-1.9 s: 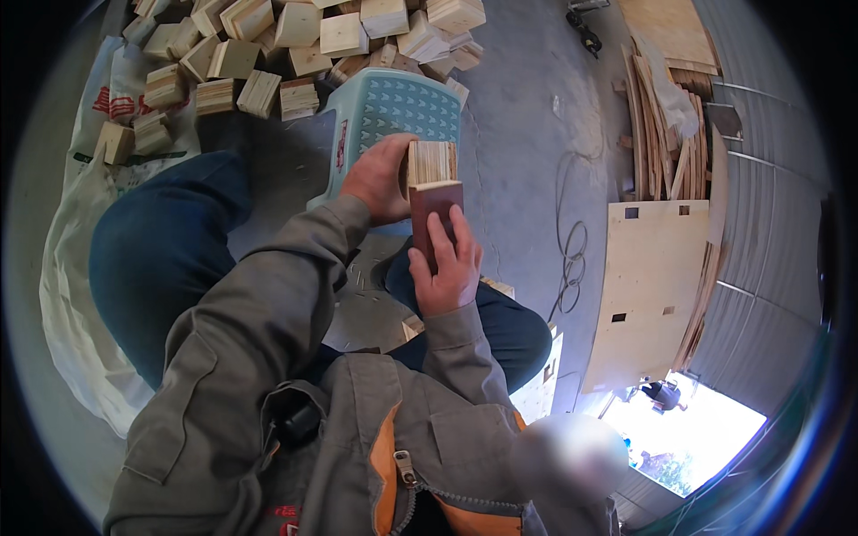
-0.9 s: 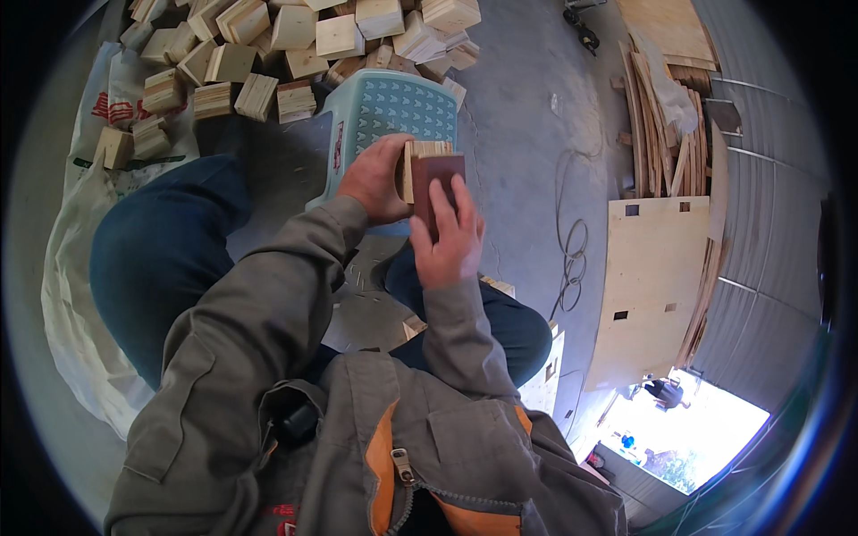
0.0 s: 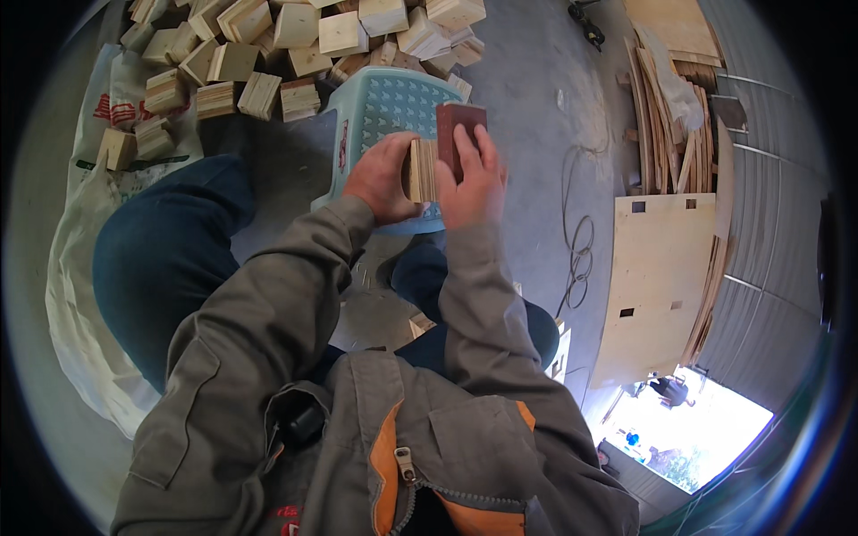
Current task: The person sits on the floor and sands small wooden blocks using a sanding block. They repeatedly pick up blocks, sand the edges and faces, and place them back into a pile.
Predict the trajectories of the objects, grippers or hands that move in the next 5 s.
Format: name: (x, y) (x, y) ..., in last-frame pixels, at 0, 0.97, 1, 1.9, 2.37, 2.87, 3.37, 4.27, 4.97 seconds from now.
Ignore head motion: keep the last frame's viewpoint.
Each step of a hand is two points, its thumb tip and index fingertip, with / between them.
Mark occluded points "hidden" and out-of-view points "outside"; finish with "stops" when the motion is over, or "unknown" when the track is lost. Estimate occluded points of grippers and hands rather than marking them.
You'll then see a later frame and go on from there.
layered plywood block: (424, 170) (422, 171) (422, 171) (429, 172) (436, 170) (426, 171) (427, 161) (421, 164) (437, 202)
reddish-brown sanding block: (460, 135) (458, 128) (458, 139) (462, 114) (460, 220) (452, 99) (446, 207) (557, 216) (493, 206)
left hand: (423, 195)/(420, 138) (422, 198)/(419, 139) (421, 198)/(418, 138) (426, 200)/(426, 138) (427, 196)/(425, 139) (422, 196)/(419, 139) (414, 195)/(405, 132) (393, 185)/(395, 117) (404, 229)/(413, 164)
right hand: (441, 167)/(457, 129) (442, 157)/(457, 122) (440, 170)/(456, 134) (445, 143)/(461, 109) (440, 250)/(459, 216) (436, 131)/(450, 96) (417, 243)/(437, 206) (534, 220)/(561, 206) (481, 225)/(503, 203)

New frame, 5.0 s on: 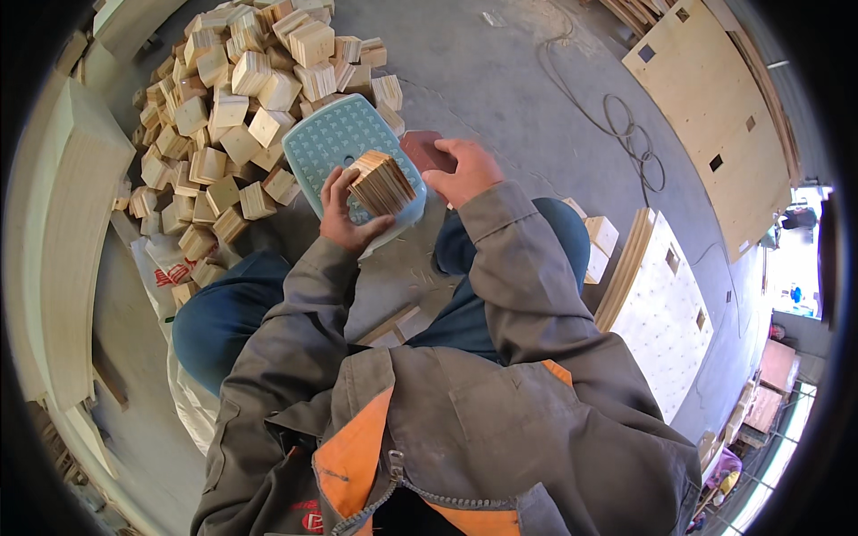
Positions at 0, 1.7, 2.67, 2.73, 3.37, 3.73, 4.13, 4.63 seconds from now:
layered plywood block: (379, 185) (349, 155) (343, 170) stops
left hand: (385, 221)/(353, 172) (368, 179)/(365, 176) (327, 193)/(321, 196) (348, 222)/(338, 223) (348, 205)/(335, 190) (344, 198)/(338, 193) (338, 189)/(333, 187) (358, 238)/(356, 234)

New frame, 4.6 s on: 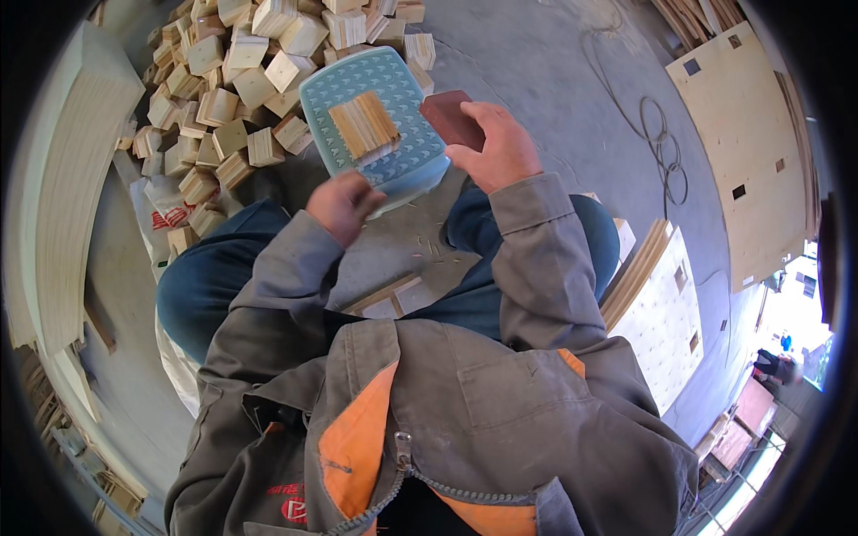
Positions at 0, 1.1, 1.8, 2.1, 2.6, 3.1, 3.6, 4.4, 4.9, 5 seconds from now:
layered plywood block: (365, 127) (359, 122) (357, 120) (345, 135) (359, 112) (354, 132) (359, 121) (361, 126) (366, 125) (356, 130)
reddish-brown sanding block: (453, 122) (394, 149) (398, 145) (369, 120) (388, 140) (376, 88) (401, 141) (405, 88) (417, 112) (387, 83)
left hand: (370, 201)/(368, 196) (386, 154)/(347, 107) (389, 149)/(349, 105) (387, 148)/(347, 106) (393, 144)/(354, 102) (389, 152)/(350, 107) stops
right hand: (453, 149)/(467, 106) (396, 187)/(382, 151) (392, 182)/(385, 144) (368, 153)/(359, 117) (387, 177)/(378, 138) (375, 119)/(369, 83) (399, 179)/(391, 141) (402, 121)/(401, 82) (410, 144)/(406, 108) (386, 113)/(381, 79)

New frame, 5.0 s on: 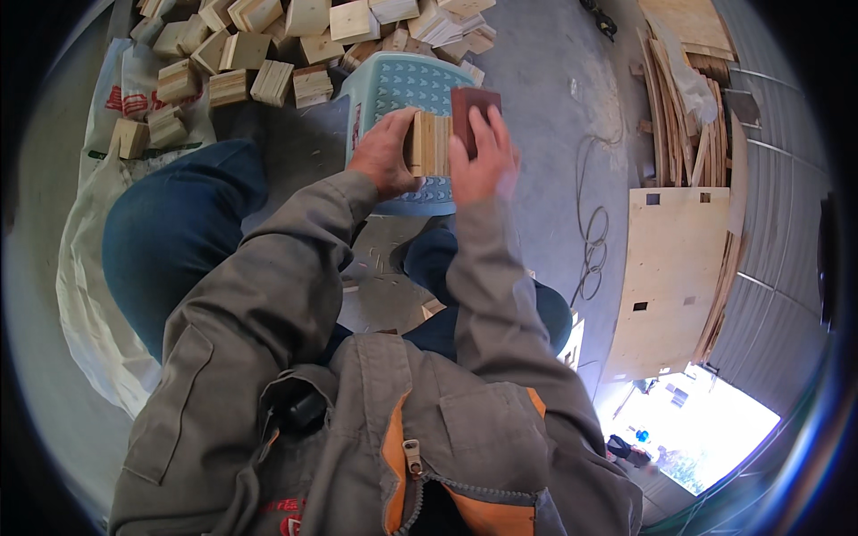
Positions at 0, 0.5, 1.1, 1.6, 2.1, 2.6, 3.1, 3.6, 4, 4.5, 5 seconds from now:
layered plywood block: (430, 145) (433, 143) (438, 145) (441, 144) (439, 147) (444, 139) (433, 146) (443, 145) (433, 142) (434, 179) (428, 155)
reddish-brown sanding block: (476, 119) (472, 161) (479, 87) (473, 200) (480, 85) (456, 193) (454, 84) (562, 186) (548, 186) (541, 182) (524, 179)
left hand: (420, 174)/(418, 111) (425, 171)/(423, 110) (427, 176)/(427, 113) (425, 170)/(423, 111) (429, 179)/(430, 118) (430, 171)/(425, 115) (430, 179)/(428, 117) (425, 175)/(424, 109) (424, 176)/(412, 108) (424, 212)/(430, 133) (419, 193)/(412, 110)
right hand: (455, 143)/(474, 113) (447, 191)/(467, 154) (461, 106)/(480, 77) (445, 227)/(471, 193) (459, 106)/(479, 78) (430, 224)/(450, 187) (439, 108)/(455, 76) (548, 196)/(570, 176) (536, 200)/(561, 180) (530, 200)/(554, 176) (510, 201)/(536, 172)

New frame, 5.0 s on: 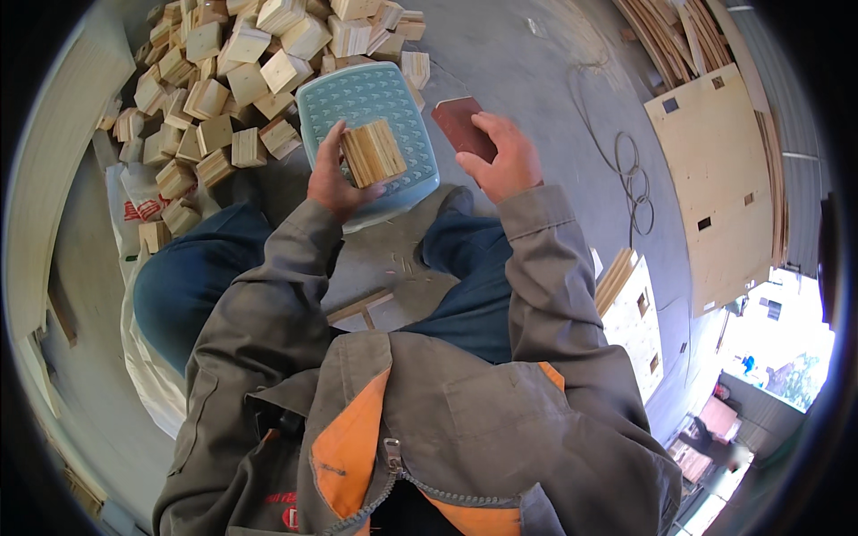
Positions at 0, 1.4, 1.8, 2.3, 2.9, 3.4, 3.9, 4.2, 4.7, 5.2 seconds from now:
reddish-brown sanding block: (465, 130) (437, 136) (395, 114) (389, 125) (384, 100) (415, 184) (382, 97) (413, 174) (399, 106) (418, 125)
left hand: (382, 189)/(340, 122) (382, 188)/(358, 119) (380, 194)/(345, 129) (384, 187)/(355, 131) stops
right hand: (462, 157)/(475, 117) (437, 163)/(446, 122) (392, 145)/(396, 104) (387, 162)/(380, 123) (377, 131)/(379, 97) (410, 219)/(405, 182) (374, 127)/(376, 94) (406, 211)/(405, 172) (390, 134)/(400, 99) (414, 152)/(422, 118)

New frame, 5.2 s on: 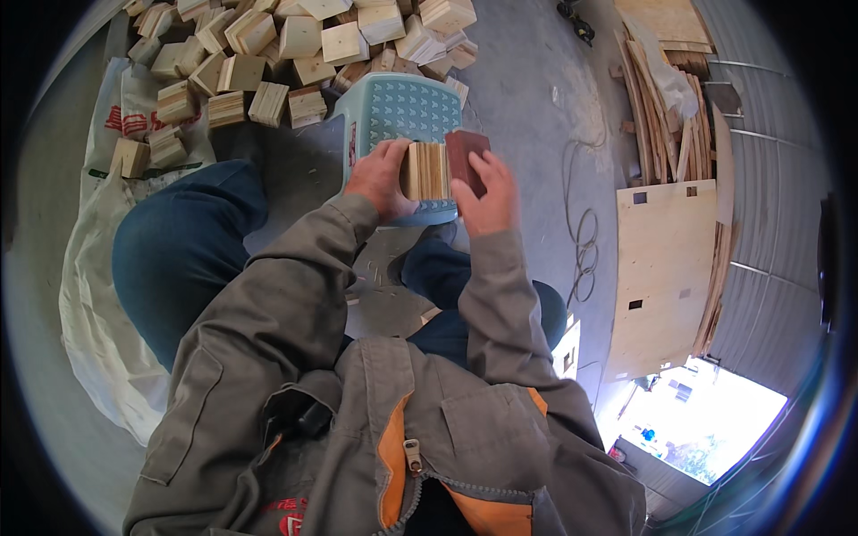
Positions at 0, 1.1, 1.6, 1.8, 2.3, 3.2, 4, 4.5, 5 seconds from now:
reddish-brown sanding block: (468, 162) (466, 133) (449, 138) (461, 140) (467, 142) (461, 197) (456, 236) stops
left hand: (415, 199)/(411, 143) (413, 198)/(410, 144) (414, 200)/(412, 147) (416, 201)/(416, 148) (416, 202)/(414, 146) (414, 195)/(410, 141) (414, 198)/(411, 141) (403, 176)/(416, 131) (396, 208)/(399, 142)
right hand: (456, 185)/(473, 157) (467, 133)/(459, 120) (452, 136)/(448, 128) (455, 138)/(460, 130) (464, 141)/(467, 135) (441, 227)/(461, 192) (434, 264)/(457, 230) (440, 256)/(471, 229) (439, 247)/(467, 224)

